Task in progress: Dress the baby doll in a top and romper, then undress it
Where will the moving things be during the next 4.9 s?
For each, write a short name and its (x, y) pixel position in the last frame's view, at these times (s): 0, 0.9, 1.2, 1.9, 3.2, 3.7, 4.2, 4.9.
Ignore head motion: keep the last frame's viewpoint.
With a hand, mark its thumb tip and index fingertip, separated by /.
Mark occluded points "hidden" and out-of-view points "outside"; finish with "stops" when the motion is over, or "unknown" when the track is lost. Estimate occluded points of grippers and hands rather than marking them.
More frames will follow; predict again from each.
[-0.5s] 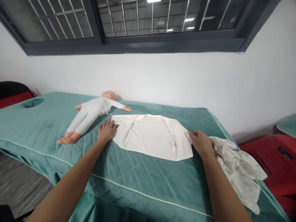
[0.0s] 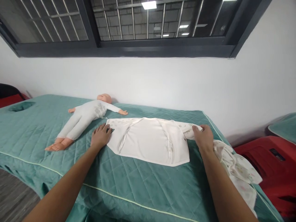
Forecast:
baby doll with white cloth body: (89, 113) (89, 113) (89, 113) (89, 113) (91, 110) (105, 109) (156, 128) (152, 131)
white printed long-sleeved baby top: (148, 140) (147, 140) (147, 140) (147, 140) (124, 132) (124, 132) (124, 132) (129, 141)
left hand: (110, 128)/(109, 125) (110, 128)/(109, 125) (110, 128)/(109, 125) (110, 128)/(109, 125) (76, 111)/(78, 111) (85, 104)/(100, 109) unknown
right hand: (194, 125)/(197, 125) (193, 131)/(195, 132) (196, 130)/(196, 128) (194, 130)/(197, 125) (109, 98)/(117, 98) (107, 93)/(118, 96) (152, 106)/(159, 107) (130, 121)/(129, 116)

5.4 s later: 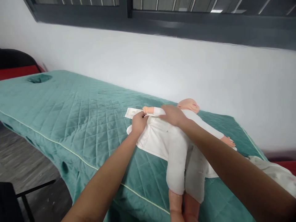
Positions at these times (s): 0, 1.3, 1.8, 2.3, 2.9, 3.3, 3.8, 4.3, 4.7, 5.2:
baby doll with white cloth body: (186, 134) (189, 134) (186, 134) (186, 134) (177, 129) (176, 129) (175, 129) (177, 130) (173, 131) (173, 132)
white printed long-sleeved baby top: (157, 137) (158, 139) (158, 135) (161, 135) (201, 155) (202, 159) (202, 161) (182, 128) (170, 130) (164, 128)
left hand: (147, 115)/(148, 117) (152, 119)/(153, 120) (146, 116)/(144, 116) (155, 118)/(154, 120) (171, 108)/(170, 112) (172, 120)/(170, 118) (175, 119)/(176, 118) (182, 130)/(185, 130) (150, 127)/(152, 121) (135, 121)/(132, 111)
right hand: (158, 115)/(161, 111) (155, 118)/(161, 115) (177, 113)/(177, 110) (209, 127)/(206, 129) (194, 132)/(193, 122) (190, 136)/(190, 122) stops

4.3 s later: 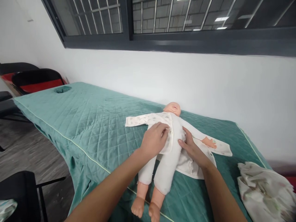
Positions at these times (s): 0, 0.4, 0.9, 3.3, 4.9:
baby doll with white cloth body: (170, 133) (167, 133) (166, 134) (165, 135) (160, 133)
white printed long-sleeved baby top: (165, 128) (161, 131) (159, 131) (163, 127) (182, 144)
left hand: (168, 131)/(172, 131) (144, 129)/(146, 123) (132, 124)/(131, 116) (202, 137)/(204, 137) (191, 137)/(191, 134)
right hand: (178, 138)/(182, 126) (179, 138)/(182, 127) (179, 138)/(182, 127) (225, 138)/(227, 137) (210, 131)/(205, 127)

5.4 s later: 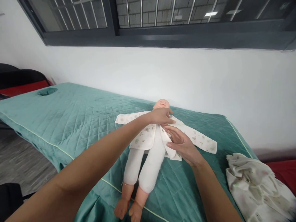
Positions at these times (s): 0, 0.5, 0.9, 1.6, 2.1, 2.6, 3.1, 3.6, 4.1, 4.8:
baby doll with white cloth body: (154, 134) (154, 134) (154, 134) (154, 134) (154, 134) (154, 134) (154, 134) (156, 134) (161, 128) (155, 128)
white printed long-sleeved baby top: (150, 133) (160, 129) (160, 129) (151, 131) (153, 130) (152, 134) (152, 134) (155, 130) (162, 124) (159, 124)
left hand: (174, 120)/(173, 115) (165, 110)/(168, 111) (158, 107)/(162, 106) (133, 145)/(137, 137) (134, 147)/(138, 137) (127, 148)/(130, 144) (128, 139)/(131, 138) (145, 117)/(150, 119) unknown
right hand: (167, 142)/(164, 127) (161, 142)/(173, 147) (157, 147)/(154, 146) (163, 153)/(166, 136) (167, 157)/(169, 150) (170, 165)/(174, 161) (181, 153)/(181, 150) (171, 125)/(167, 124) (183, 118)/(177, 115) (189, 127)/(198, 120)

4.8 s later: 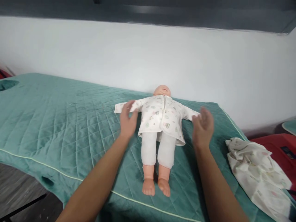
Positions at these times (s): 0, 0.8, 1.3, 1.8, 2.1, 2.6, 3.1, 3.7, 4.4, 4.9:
white printed long-sleeved baby top: (162, 117) (180, 121) (201, 147) stops
white printed baby romper pants: (259, 175) (259, 175) (259, 175) (247, 168) (241, 165) (223, 205) hidden hidden hidden hidden
left hand: (135, 109)/(133, 102) (135, 117)/(136, 118) (125, 126)/(120, 121) (134, 142)/(138, 138) (155, 181)/(155, 159) (165, 189)/(167, 171) unknown
right hand: (194, 117)/(204, 109) (198, 128)/(198, 131) (201, 152)/(203, 151) (251, 162)/(264, 166) (245, 162)/(248, 157) outside/(247, 213) unknown

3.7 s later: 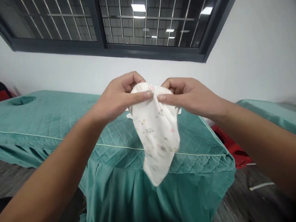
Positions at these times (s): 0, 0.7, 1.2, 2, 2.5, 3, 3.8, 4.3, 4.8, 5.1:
white printed baby romper pants: (156, 128) (165, 126) (153, 131) (156, 137) (145, 137) (147, 130) (151, 133) (154, 141) (152, 147) (153, 146)
left hand: (153, 93)/(144, 91) (159, 107)/(153, 108) (163, 107)/(157, 111) (157, 128)/(160, 126) (147, 112)/(149, 118) (148, 119)/(148, 122) (154, 119)/(156, 118) (160, 126)/(159, 126) (157, 134)/(156, 136) (160, 131)/(158, 134)
right hand: (159, 98)/(161, 94) (180, 82)/(181, 87) (160, 110)/(167, 107) (165, 101)/(164, 106) (147, 124)/(146, 126) (152, 120)/(147, 116) unknown

